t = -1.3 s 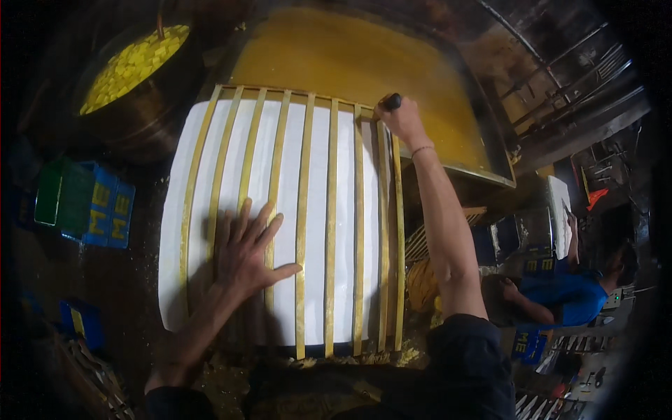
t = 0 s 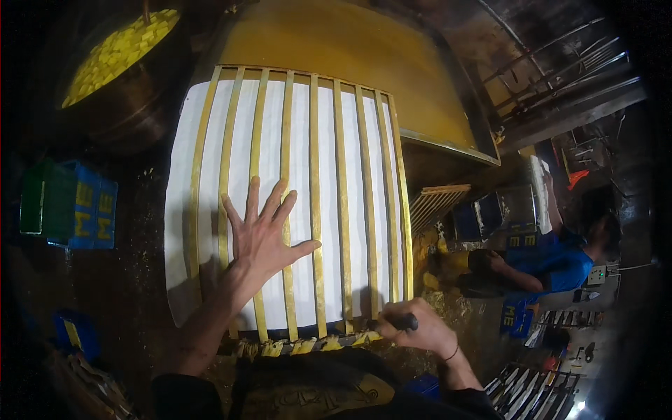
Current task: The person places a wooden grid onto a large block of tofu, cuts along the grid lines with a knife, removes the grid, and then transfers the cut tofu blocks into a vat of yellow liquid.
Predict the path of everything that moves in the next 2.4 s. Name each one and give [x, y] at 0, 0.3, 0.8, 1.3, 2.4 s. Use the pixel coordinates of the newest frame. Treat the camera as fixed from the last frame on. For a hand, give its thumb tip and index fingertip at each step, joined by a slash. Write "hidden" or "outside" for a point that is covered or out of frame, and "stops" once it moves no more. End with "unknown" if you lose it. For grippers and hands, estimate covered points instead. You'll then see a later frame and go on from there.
black-handled knife: [393, 322] [366, 85] [373, 260] [334, 266] [271, 103]
left hand: [312, 246]/[285, 196] [318, 251]/[292, 200] [310, 245]/[282, 196] [297, 229]/[281, 194] [204, 192]/[198, 165]
right hand: [381, 311]/[381, 304] [350, 88]/[354, 88] [353, 252]/[360, 254] [315, 255]/[321, 252] [254, 107]/[261, 108]

